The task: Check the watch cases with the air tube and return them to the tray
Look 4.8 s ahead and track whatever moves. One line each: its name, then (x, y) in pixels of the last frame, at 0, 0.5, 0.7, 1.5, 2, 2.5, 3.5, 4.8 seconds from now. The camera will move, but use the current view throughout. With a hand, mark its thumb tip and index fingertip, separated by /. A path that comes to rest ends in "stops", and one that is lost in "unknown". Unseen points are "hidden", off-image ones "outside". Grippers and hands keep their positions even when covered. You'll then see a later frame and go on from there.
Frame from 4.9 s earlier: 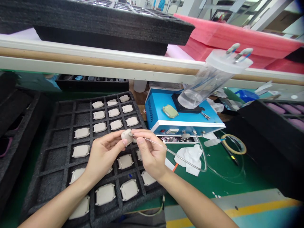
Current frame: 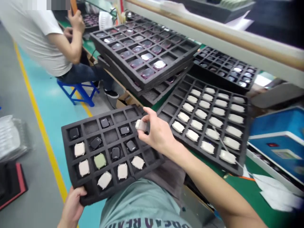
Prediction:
black foam tray: (110, 151) (115, 144) (117, 142) (117, 143) (119, 141) (118, 138) (120, 139) (119, 141)
cream watch case: (141, 125) (186, 116) (165, 117) stops
cream watch case: (138, 163) (140, 156) (140, 153) (141, 156) (144, 154) (143, 149) (150, 144) (150, 155)
cream watch case: (123, 171) (125, 162) (126, 159) (129, 166) (130, 165) (129, 164) (131, 166) (129, 170)
cream watch case: (105, 180) (110, 167) (111, 163) (112, 173) (113, 171) (113, 170) (114, 171) (111, 175)
cream watch case: (84, 168) (94, 155) (97, 150) (94, 160) (95, 158) (95, 157) (97, 157) (94, 159)
cream watch case: (79, 149) (91, 139) (95, 136) (90, 143) (91, 141) (93, 140) (95, 141) (92, 142)
right hand: (141, 129)/(142, 109) (182, 120)/(186, 108) (166, 120)/(164, 109) (143, 157)/(142, 152) (145, 157)/(144, 144) (143, 153)/(145, 138) (149, 147)/(152, 129) (167, 140)/(167, 144)

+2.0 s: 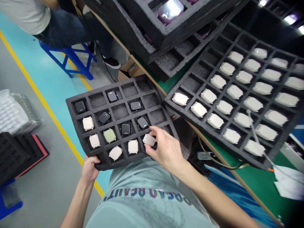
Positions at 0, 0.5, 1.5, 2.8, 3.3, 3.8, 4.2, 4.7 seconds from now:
white wiping cloth: (290, 182) (290, 182) (290, 182) (290, 182) (290, 182) (285, 180) (152, 140) (153, 136)
cream watch case: (149, 140) (150, 137) (158, 130) (154, 138) (152, 136) (151, 134) (152, 137) (154, 142)
cream watch case: (133, 147) (132, 146) (133, 148) (131, 151) (131, 150) (131, 148) (135, 153) (134, 153)
cream watch case: (115, 153) (115, 152) (116, 153) (113, 156) (114, 155) (114, 154) (117, 159) (117, 157)
right hand: (150, 143)/(150, 128) (149, 140)/(152, 123) (156, 133)/(163, 113) (179, 125)/(178, 129) (277, 167)/(265, 165) outside/(280, 185) (153, 142)/(152, 134) (156, 132)/(153, 132)

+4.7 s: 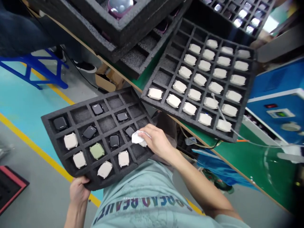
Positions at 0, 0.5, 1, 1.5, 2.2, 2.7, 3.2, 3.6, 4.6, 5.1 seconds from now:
black foam tray: (105, 136) (107, 132) (106, 134) (102, 135) (100, 134) (104, 131) (106, 136) (103, 136) (109, 131) (110, 130)
white wiping cloth: (139, 137) (156, 136) (162, 143) (171, 152) (171, 79) (165, 110) (125, 132) (132, 121) (123, 145) (119, 159)
cream watch case: (142, 142) (143, 142) (138, 151) (153, 145) (163, 82) stops
cream watch case: (123, 159) (121, 161) (122, 162) (119, 158) (117, 155) (121, 158) (123, 162) (122, 162) (123, 159) (126, 162)
cream watch case: (105, 169) (101, 171) (101, 173) (98, 169) (95, 167) (99, 169) (99, 175) (99, 173) (99, 168) (106, 173)
cream watch case: (79, 160) (77, 160) (77, 163) (75, 159) (73, 158) (75, 160) (75, 164) (75, 163) (77, 159) (79, 162)
cream watch case: (71, 141) (68, 141) (68, 144) (66, 141) (63, 140) (64, 142) (65, 144) (65, 143) (68, 140) (69, 142)
left hand: (89, 176)/(86, 159) (87, 176)/(84, 159) (86, 181)/(84, 162) (85, 175)/(82, 160) (83, 175)/(81, 161) (84, 177)/(81, 162) (84, 181)/(83, 165) (85, 178)/(82, 163) (83, 177)/(82, 161) (82, 185)/(80, 169)
right hand: (139, 132)/(137, 134) (153, 133)/(144, 127) (142, 149)/(140, 149) (159, 146)/(157, 149) (168, 72)/(168, 70) (162, 108)/(162, 99) (125, 135)/(125, 128) (136, 120)/(137, 120) unknown

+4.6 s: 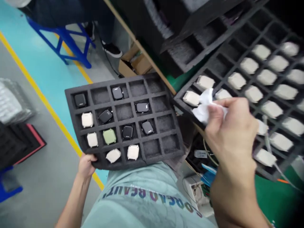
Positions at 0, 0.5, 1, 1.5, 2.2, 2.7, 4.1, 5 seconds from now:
black foam tray: (125, 121) (128, 121) (132, 125) (130, 123) (134, 123) (133, 123) (136, 119) (139, 122)
white wiping cloth: (138, 142) (130, 153) (148, 137) (138, 151) (116, 160) (151, 148) (266, 56) (153, 149)
cream watch case: (133, 152) (136, 156) (139, 156) (138, 157) (141, 157) (143, 157) (144, 143) (146, 151)
cream watch case: (113, 155) (118, 159) (121, 158) (124, 156) (131, 155) (134, 151) (218, 68) (218, 68)
cream watch case: (93, 139) (94, 143) (98, 142) (98, 143) (105, 142) (105, 141) (107, 127) (109, 131)
cream watch case: (87, 120) (88, 122) (94, 122) (92, 122) (98, 122) (98, 121) (106, 108) (109, 111)
left hand: (95, 157)/(96, 142) (94, 164)/(94, 150) (98, 165)/(98, 148) (97, 166)/(96, 154) (101, 166)/(100, 159) (101, 167)/(100, 158) (104, 148)/(103, 141) (102, 152)/(102, 145)

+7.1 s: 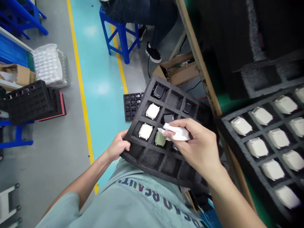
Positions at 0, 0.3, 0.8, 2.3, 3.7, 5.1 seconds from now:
black foam tray: (170, 134) (171, 134) (171, 135) (175, 139) (173, 147) (159, 128)
white wiping cloth: (176, 132) (153, 136) (150, 127) (175, 117) (187, 146) (187, 128)
cream watch case: (146, 131) (145, 134) (145, 135) (144, 136) (179, 138) outside
cream watch case: (152, 111) (154, 113) (154, 113) (153, 116) (154, 122) (132, 108)
left hand: (128, 148)/(134, 141) (128, 150)/(133, 144) (129, 151)/(135, 144) (127, 151)/(131, 144) (132, 152)/(138, 146) (116, 144)/(117, 137)
right hand: (168, 132)/(167, 129) (158, 137)/(151, 136) (159, 129)/(154, 130) (181, 118)/(177, 118) (175, 142)/(175, 140) (186, 120)/(175, 113)

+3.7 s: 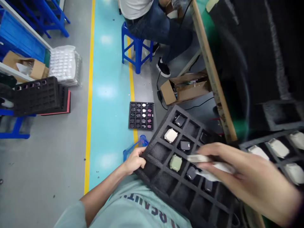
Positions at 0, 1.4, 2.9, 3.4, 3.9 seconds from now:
black foam tray: (190, 166) (175, 143) (166, 136) (113, 124) (71, 97)
white wiping cloth: (216, 171) (214, 151) hidden hidden (240, 129)
cream watch case: (199, 158) outside outside outside hidden
cream watch case: (171, 136) (150, 118) hidden hidden (225, 131)
left hand: (144, 164)/(151, 158) (130, 152)/(131, 145) (126, 152)/(124, 142) (90, 184)/(84, 161) (77, 142)/(70, 129)
right hand: (201, 164)/(200, 161) (214, 141)/(202, 133) unknown

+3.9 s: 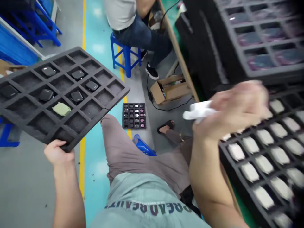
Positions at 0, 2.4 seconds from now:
white wiping cloth: (203, 111) (152, 114)
cream watch case: (194, 115) (150, 107)
right hand: (192, 93)/(188, 88) (149, 106)/(149, 111)

